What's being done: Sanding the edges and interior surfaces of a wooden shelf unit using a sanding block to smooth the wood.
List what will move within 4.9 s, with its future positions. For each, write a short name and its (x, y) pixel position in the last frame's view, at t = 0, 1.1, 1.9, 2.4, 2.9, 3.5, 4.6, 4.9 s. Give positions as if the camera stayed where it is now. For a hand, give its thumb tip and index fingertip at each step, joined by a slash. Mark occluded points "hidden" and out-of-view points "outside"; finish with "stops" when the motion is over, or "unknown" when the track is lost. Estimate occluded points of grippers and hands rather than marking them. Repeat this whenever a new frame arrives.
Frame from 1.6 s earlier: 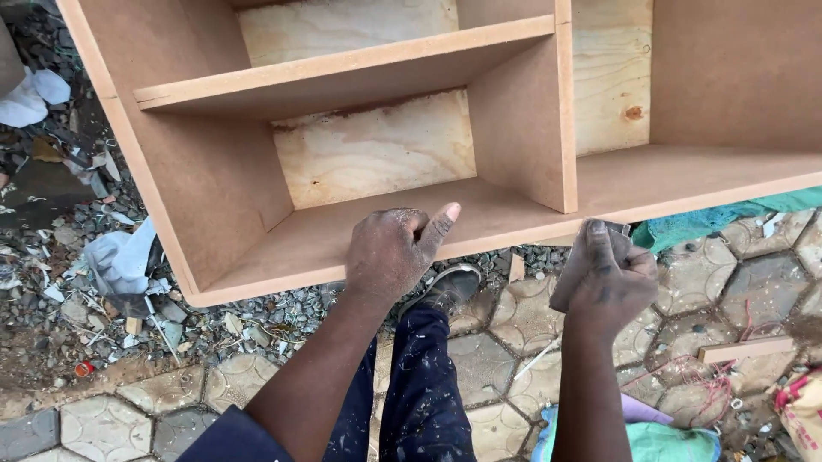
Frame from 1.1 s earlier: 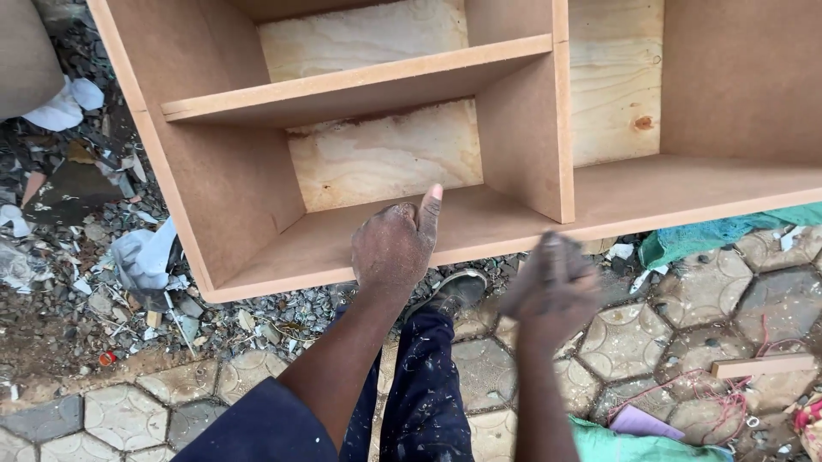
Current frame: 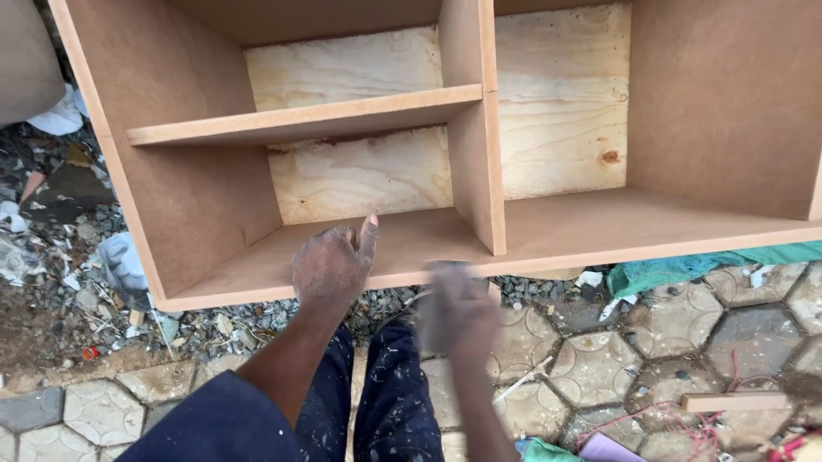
sandpaper-wrapped sanding block: (443, 303) (412, 302) (171, 330) (184, 328) (180, 330) (156, 293) (194, 292) (189, 292)
left hand: (378, 221)/(354, 263) (313, 276)/(311, 283) (123, 264)/(141, 258) (119, 264)/(147, 263) (120, 262)/(151, 266) (122, 262)/(153, 269) (112, 260)/(155, 281) (130, 274)/(153, 261)
right hand: (423, 273)/(436, 285) (402, 274)/(404, 303) (172, 297)/(202, 329) (156, 299)/(211, 306) (157, 306)/(206, 326) (123, 297)/(185, 294) (159, 308)/(217, 287) (156, 285)/(186, 291)

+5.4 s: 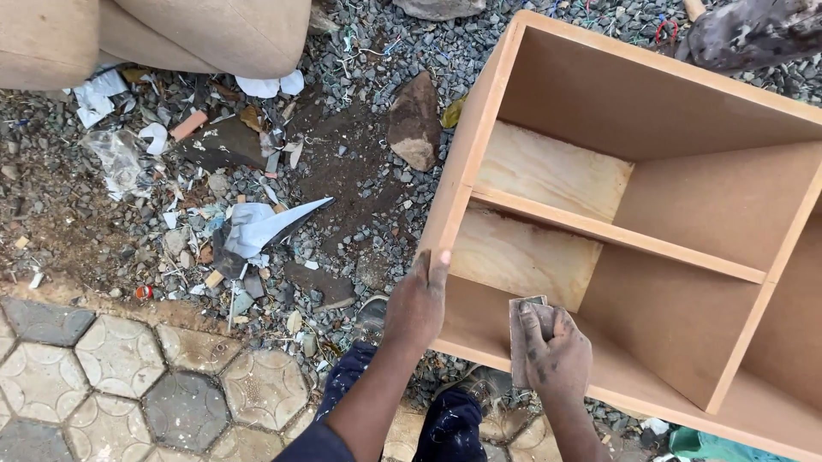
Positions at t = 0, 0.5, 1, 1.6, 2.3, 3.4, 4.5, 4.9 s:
sandpaper-wrapped sanding block: (525, 338) (525, 339) (526, 339) (521, 342) (523, 340) (555, 359) (655, 360) (536, 364)
left hand: (440, 253)/(434, 262) (416, 300)/(422, 252) (447, 236)/(435, 227) (434, 258)/(430, 246) (422, 328)/(415, 302) (422, 298)/(418, 283) (534, 327)/(507, 348) (529, 310)/(512, 323)
right hand: (527, 309)/(536, 318) (529, 312)/(544, 343) (527, 313)/(542, 343) (525, 317)/(542, 344) (526, 313)/(542, 336) (537, 340)/(552, 331) (637, 356)/(643, 351) (509, 391)/(512, 369)

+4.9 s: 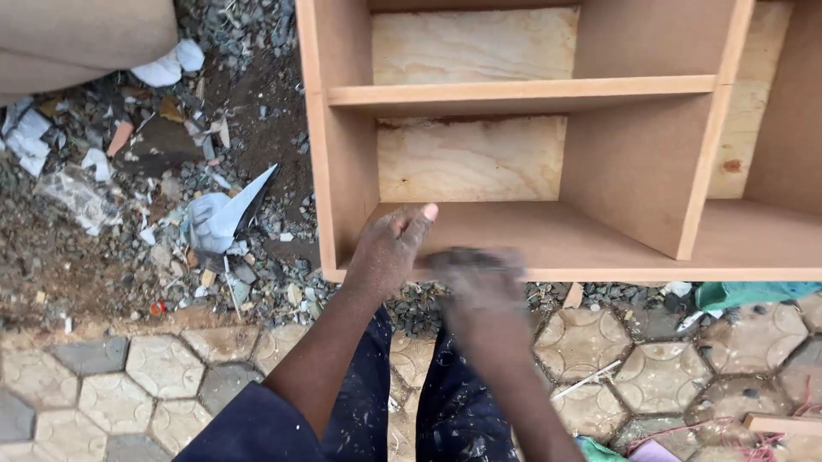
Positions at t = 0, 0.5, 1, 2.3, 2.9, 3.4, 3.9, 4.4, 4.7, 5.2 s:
sandpaper-wrapped sanding block: (473, 263) (551, 261) (622, 260) (499, 289) (370, 292) (416, 294) (519, 294) (516, 299) (683, 289) (804, 254)
left hand: (430, 209)/(431, 230) (444, 204)/(418, 234) (443, 204)/(421, 240) (435, 236)/(430, 235) (400, 191)/(416, 235) (395, 196)/(406, 245) (390, 233)/(402, 232) (488, 227)/(490, 238) (566, 252)/(524, 251) (589, 250)/(565, 275)
right hand: (448, 299)/(451, 276) (520, 288)/(526, 271) (592, 290)/(583, 263) (518, 281)/(511, 281) (379, 270)/(394, 291) (395, 269)/(415, 289) (511, 271)/(509, 293) (541, 276)/(539, 306) (698, 274)/(670, 283) (811, 246)/outside

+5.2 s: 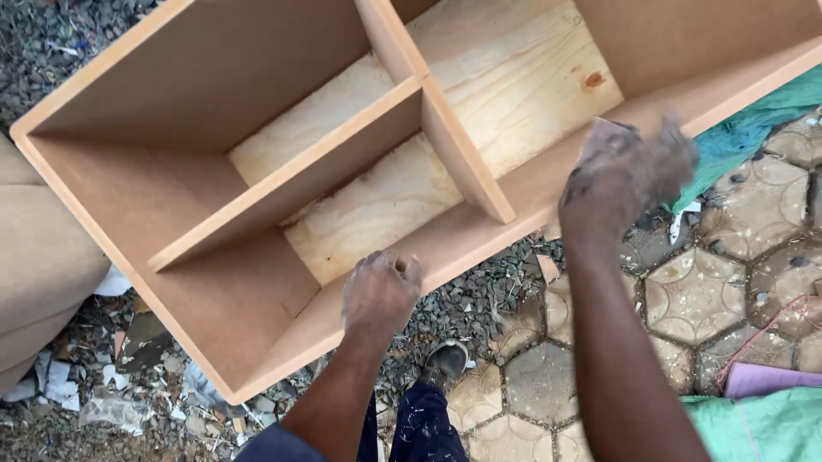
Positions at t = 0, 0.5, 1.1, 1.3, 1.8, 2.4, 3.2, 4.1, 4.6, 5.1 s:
sandpaper-wrapped sanding block: (604, 154) (591, 129) (591, 128) (592, 122) (598, 121) (599, 123) (588, 129) (428, 284) (457, 271) (545, 221)
left hand: (415, 259)/(410, 292) (428, 258)/(407, 279) (564, 205)/(492, 220) (563, 199)/(494, 217) (526, 197)/(495, 220) (572, 216)/(510, 215) (520, 201)/(499, 240) (420, 227)/(438, 245) (540, 177)/(540, 191) (565, 152)/(546, 180)
right hand: (603, 145)/(645, 132) (561, 148)/(577, 127) (562, 142)/(578, 123) (562, 141)/(579, 120) (570, 134)/(587, 105) (571, 136)/(593, 106) (566, 130)/(592, 103) (461, 253)/(494, 258) (478, 242)/(476, 264) (557, 198)/(566, 213)

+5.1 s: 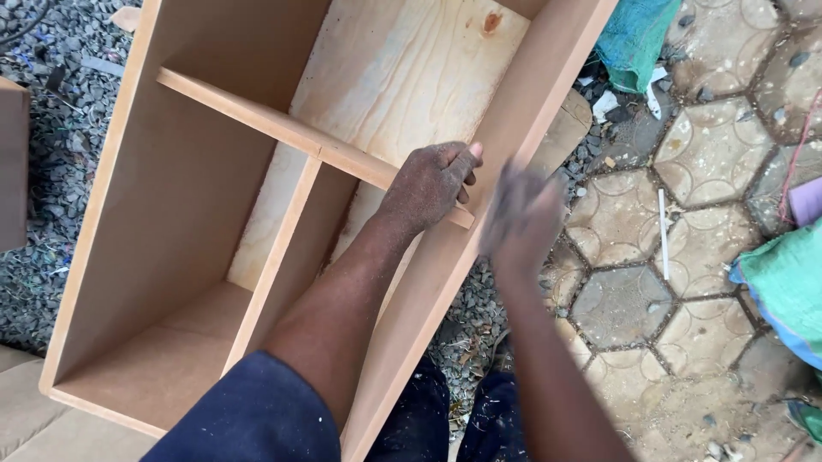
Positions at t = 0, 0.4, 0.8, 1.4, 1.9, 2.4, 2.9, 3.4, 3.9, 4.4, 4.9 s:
sandpaper-wrapped sanding block: (505, 208) (466, 253) (555, 107) (502, 240) (495, 224) (518, 183) (544, 153) (529, 165) (588, 58) (559, 99) outside
left hand: (478, 148)/(480, 176) (500, 138)/(481, 174) (507, 149)/(479, 167) (479, 126)/(465, 170) (479, 131)/(465, 173) (473, 141)/(465, 175) (471, 136)/(462, 171) (481, 114)/(485, 133) outside outside outside
right hand: (500, 184)/(521, 187) (490, 205)/(494, 218) (600, 28)/(584, 62) (519, 145)/(535, 156) (517, 172)/(533, 177) (546, 114)/(566, 113) (562, 78)/(575, 97) (551, 72)/(574, 85) outside outside/(608, 8) outside

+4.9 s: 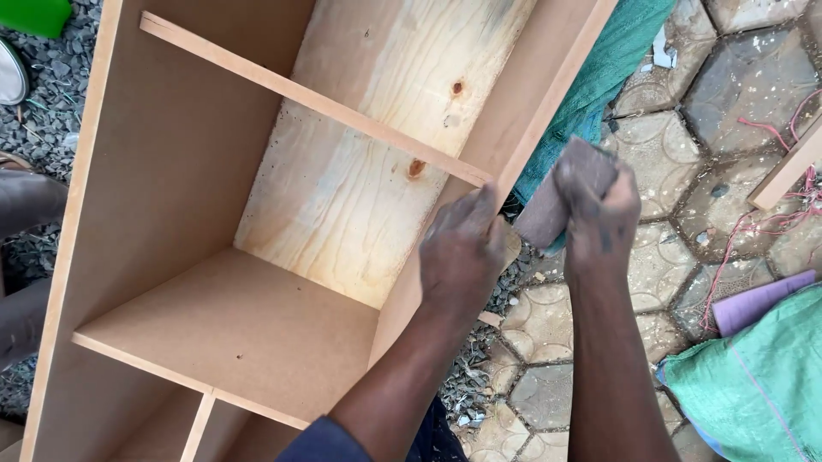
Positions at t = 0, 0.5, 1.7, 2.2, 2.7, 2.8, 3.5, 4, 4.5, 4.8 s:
sandpaper-wrapped sanding block: (563, 194) (523, 133) hidden (512, 183) hidden hidden hidden (523, 208) (588, 316) (658, 336)
small black scrap: hidden hidden hidden hidden hidden hidden hidden (518, 217) outside hidden
left hand: (497, 220)/(492, 190) (433, 288)/(440, 277) (510, 293)/(514, 273) (533, 261)/(513, 245) (522, 185)/(503, 177) (516, 186)/(497, 178) (503, 219)/(492, 219) (515, 218)/(506, 216) (566, 310)/(557, 301) (616, 325)/(613, 312)
right hand: (556, 160)/(586, 153) (551, 159)/(513, 130) (502, 315)/(497, 302) (510, 246)/(505, 238) (486, 175)/(494, 160) (487, 183)/(496, 164) (528, 203)/(517, 204) (532, 229)/(528, 211) (797, 333)/(779, 310) (630, 342)/(592, 328)

